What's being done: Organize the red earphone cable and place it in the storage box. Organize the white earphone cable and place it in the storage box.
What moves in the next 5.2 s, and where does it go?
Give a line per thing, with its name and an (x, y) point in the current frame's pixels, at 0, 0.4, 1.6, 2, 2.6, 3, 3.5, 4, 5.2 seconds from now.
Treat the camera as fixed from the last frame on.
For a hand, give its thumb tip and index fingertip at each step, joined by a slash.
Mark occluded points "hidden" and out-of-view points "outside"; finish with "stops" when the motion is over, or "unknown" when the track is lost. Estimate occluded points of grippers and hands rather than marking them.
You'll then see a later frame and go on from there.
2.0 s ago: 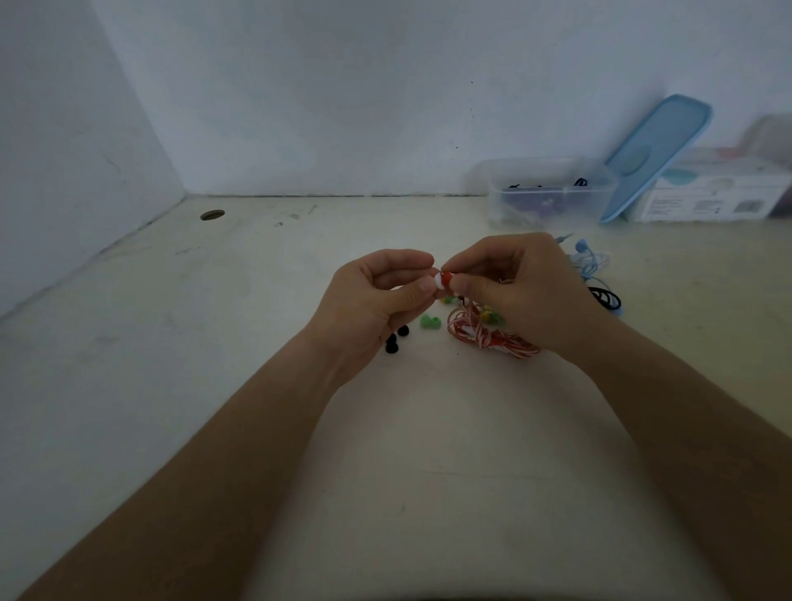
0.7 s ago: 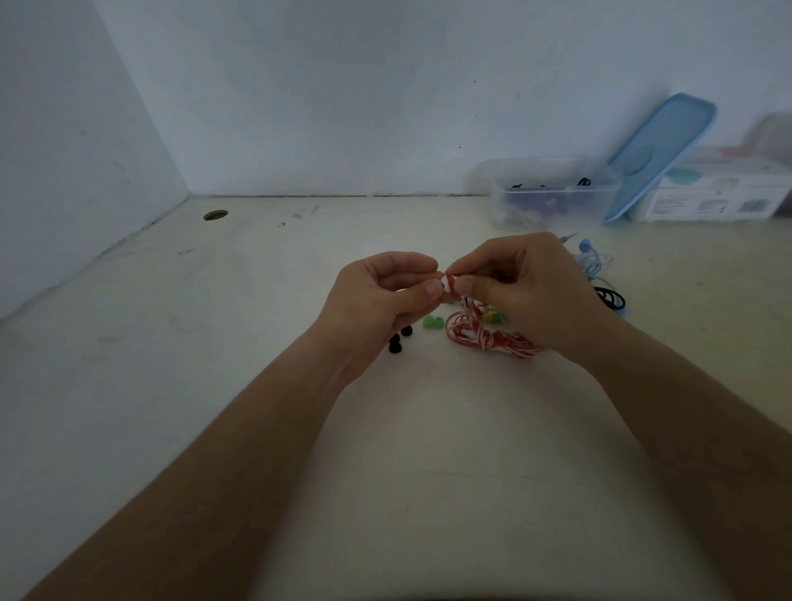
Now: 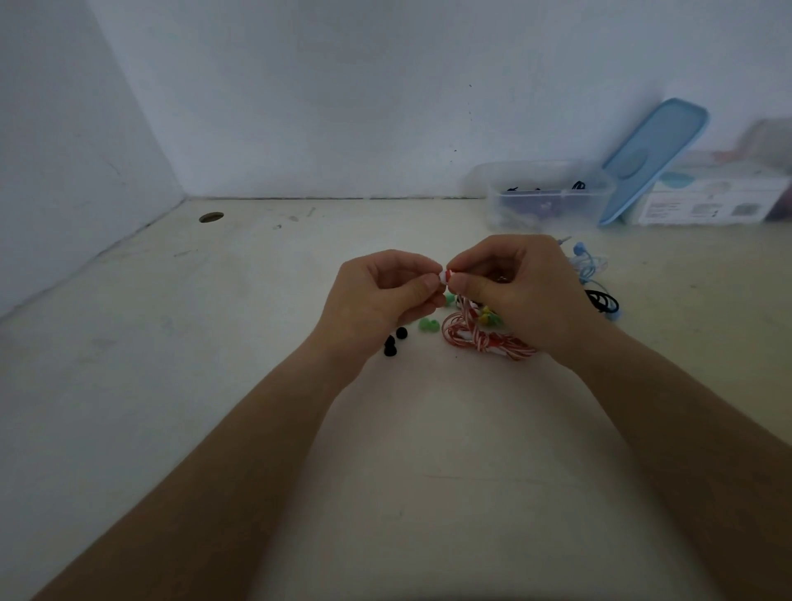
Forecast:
red and white earphones: (483, 336) (482, 336) (482, 338) (484, 337) (501, 267) (580, 133) (577, 145) (602, 177) (602, 177)
white earphones: hidden hidden hidden hidden hidden hidden hidden (579, 252) (595, 226)
left hand: (433, 281)/(438, 274) (440, 281)/(443, 270) (436, 283)/(452, 263) (443, 285)/(457, 262) (443, 254)/(454, 234) (521, 184)/(518, 157) (537, 158)/(532, 148) (516, 184)/(520, 181) (550, 252)/(545, 241)
right hand: (448, 277)/(447, 268) (452, 278)/(448, 268) (453, 278)/(460, 275) (468, 311)/(457, 274) (504, 276)/(492, 255) (569, 159)/(565, 141) (567, 151)/(560, 141) (583, 165)/(566, 165) (621, 200)/(616, 197)

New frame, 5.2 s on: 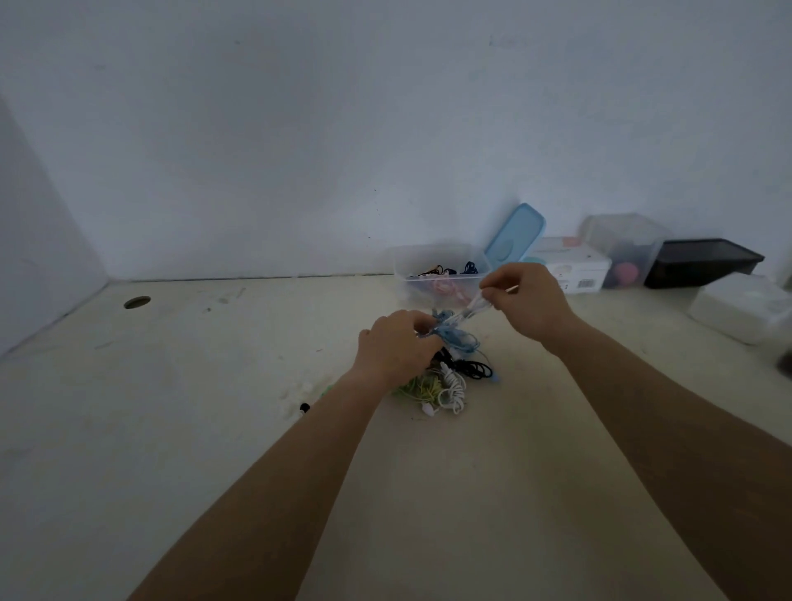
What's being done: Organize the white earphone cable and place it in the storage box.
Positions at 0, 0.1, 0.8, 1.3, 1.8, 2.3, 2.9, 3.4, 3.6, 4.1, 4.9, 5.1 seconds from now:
white earphones: (467, 312) (461, 302) (460, 254) (473, 256) (483, 275) (482, 252) (459, 200) (488, 257) (480, 270) (449, 367) (465, 454) (462, 454)
light blue earphones: (455, 335) (455, 335) (465, 311) (472, 315) (469, 316) (462, 350) (438, 341) stops
left hand: (437, 333)/(436, 321) (437, 330)/(429, 321) (415, 314)/(411, 323) (447, 315)/(431, 302) (448, 297)/(443, 297) (453, 329)/(449, 323) (448, 279)/(451, 290) (451, 277)/(453, 279) (440, 277)/(448, 283) (382, 341)/(390, 339) (386, 395)/(390, 391) (389, 392)/(391, 395)
right hand: (486, 290)/(482, 288) (492, 277)/(486, 277) (498, 232)/(492, 228) (510, 238)/(504, 238) (520, 265)/(516, 262) (516, 242)/(514, 236) (493, 193)/(492, 185) (517, 247)/(509, 239) (509, 266)/(496, 256) (439, 351)/(439, 361) (380, 406)/(365, 389) (377, 419)/(362, 397)

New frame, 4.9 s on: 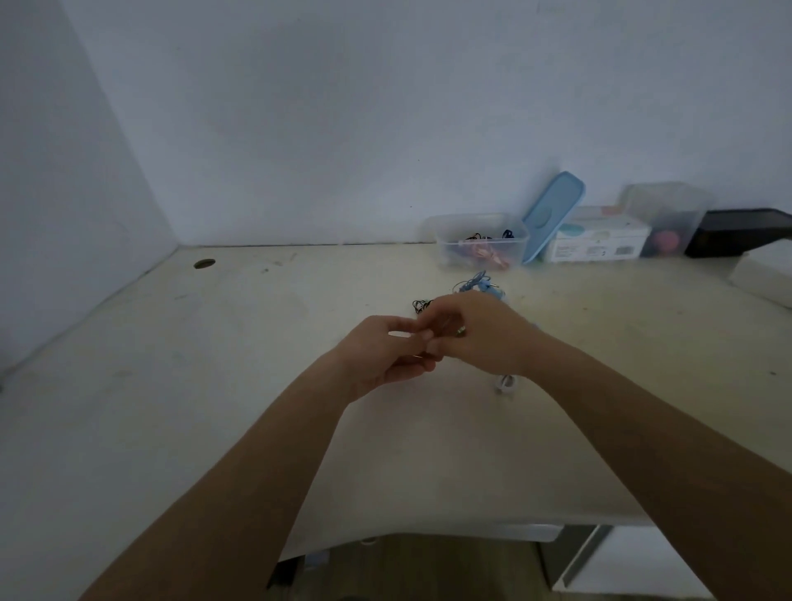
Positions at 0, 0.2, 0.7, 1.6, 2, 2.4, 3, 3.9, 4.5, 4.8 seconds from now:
white earphones: (505, 382) (502, 380) (502, 376) (470, 355) (466, 357) stops
left hand: (434, 333)/(436, 333) (437, 329)/(437, 337) (387, 293)/(390, 321) (338, 312)/(338, 315) (390, 299)/(388, 289) (391, 304)/(390, 290) (394, 308)/(392, 285) (392, 304)/(388, 285) (389, 306)/(388, 288) (391, 310)/(390, 292)
right hand: (428, 342)/(415, 328) (427, 352)/(413, 334) (426, 336)/(424, 334) (404, 295)/(398, 296) (406, 294)/(402, 293) (409, 293)/(405, 291) (402, 296)/(401, 294) stops

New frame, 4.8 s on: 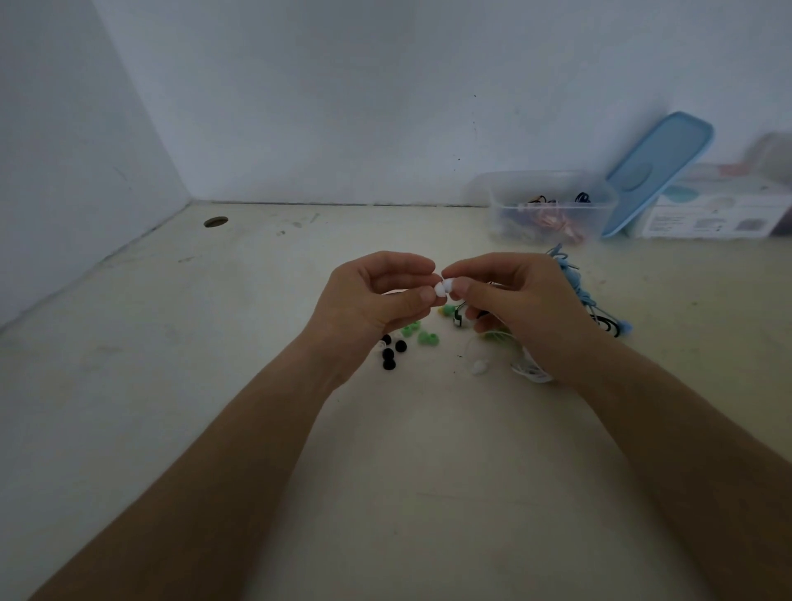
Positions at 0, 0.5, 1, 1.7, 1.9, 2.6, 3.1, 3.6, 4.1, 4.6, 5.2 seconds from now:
white earphones: (531, 368) (532, 369) (533, 370) (534, 369) (535, 370) (446, 300) (558, 370) (533, 375) (529, 370) stops
white ear tip: (441, 290) (443, 295) (439, 295) (439, 291) (441, 292) (437, 304) (456, 333) (439, 376) stops
white ear tip: hidden hidden hidden hidden hidden hidden hidden hidden hidden (383, 316) (432, 288)
left hand: (433, 295)/(432, 269) (441, 297)/(434, 275) (439, 294)/(433, 272) (436, 293)/(435, 271) (437, 293)/(437, 272) (441, 301)/(442, 287) (457, 329)/(467, 309) (411, 296)/(421, 276) (363, 313)/(372, 309) (374, 310)/(381, 309) (423, 289)/(431, 282)
right hand: (451, 282)/(444, 273) (450, 289)/(445, 283) (452, 292)/(448, 281) (455, 289)/(443, 283) (455, 289)/(448, 279) (465, 366)/(451, 348) (468, 301)/(474, 298) (450, 294)/(460, 290) (462, 289)/(455, 285) (457, 293)/(450, 291) (449, 289)/(448, 284)

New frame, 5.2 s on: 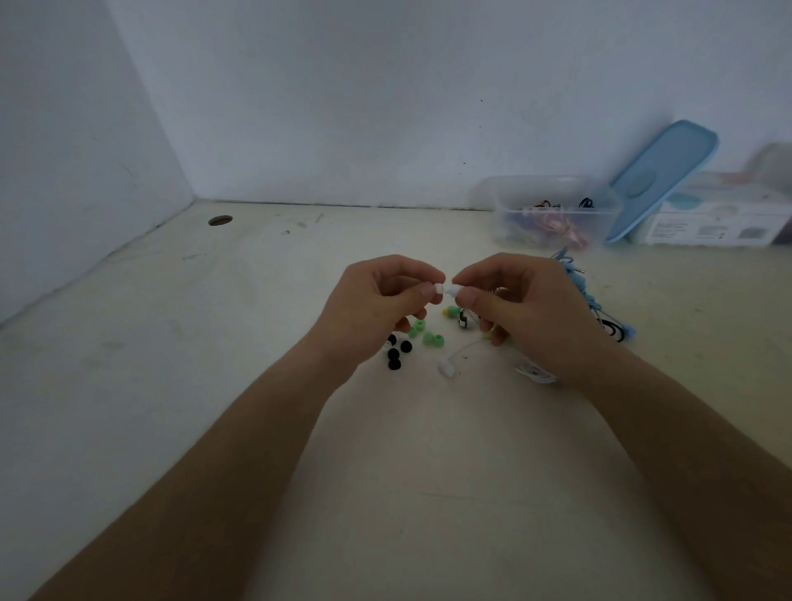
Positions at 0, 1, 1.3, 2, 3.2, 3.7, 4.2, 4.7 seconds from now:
white earphones: (533, 371) (532, 369) (533, 368) (540, 372) (540, 374) (539, 373) (542, 372) (565, 371)
white ear tip: (439, 289) (443, 290) (443, 292) (447, 294) (452, 302) (451, 301) (454, 298) hidden
left hand: (431, 289)/(439, 283) (437, 297)/(445, 287) (435, 299)/(445, 287) (436, 300)/(447, 287) (449, 306)/(452, 295) (449, 304)/(453, 293) (450, 300)/(457, 279) (476, 357)/(489, 337)
right hand: (457, 290)/(455, 286) (457, 290)/(461, 285) (457, 290)/(459, 286) (462, 290)/(460, 283) (461, 300)/(458, 293) (463, 300)/(458, 295) (465, 297)/(463, 284) (505, 328)/(499, 320)

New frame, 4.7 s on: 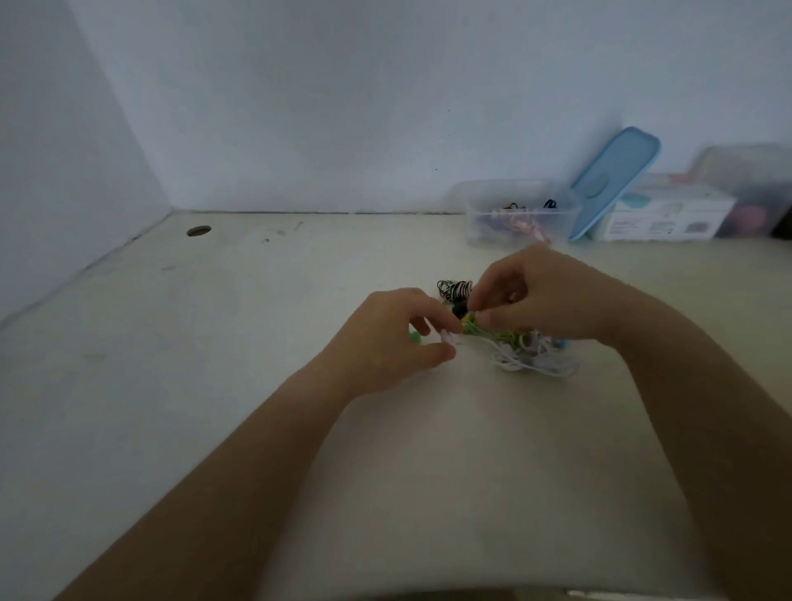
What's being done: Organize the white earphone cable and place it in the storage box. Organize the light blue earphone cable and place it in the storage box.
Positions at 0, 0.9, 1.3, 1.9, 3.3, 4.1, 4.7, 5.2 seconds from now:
white earphones: (532, 358) (551, 228) (550, 149) (514, 208) stops
light blue earphones: (534, 271) (534, 271) (534, 271) (534, 271) (477, 259) (505, 381) (479, 362) (480, 350)
left hand: (450, 350)/(461, 330) (506, 226)/(505, 214) (518, 159)/(520, 148) (509, 211)/(517, 208) (443, 270)/(458, 267) (444, 307)/(455, 344) (362, 253)/(369, 278) (349, 326)/(357, 318)
right hand: (476, 321)/(469, 314) (554, 224)/(556, 207) (551, 151)/(552, 139) (535, 238)/(526, 230) (511, 266)/(518, 273) (457, 350)/(454, 329) (447, 265)/(437, 275) (434, 272)/(420, 279)

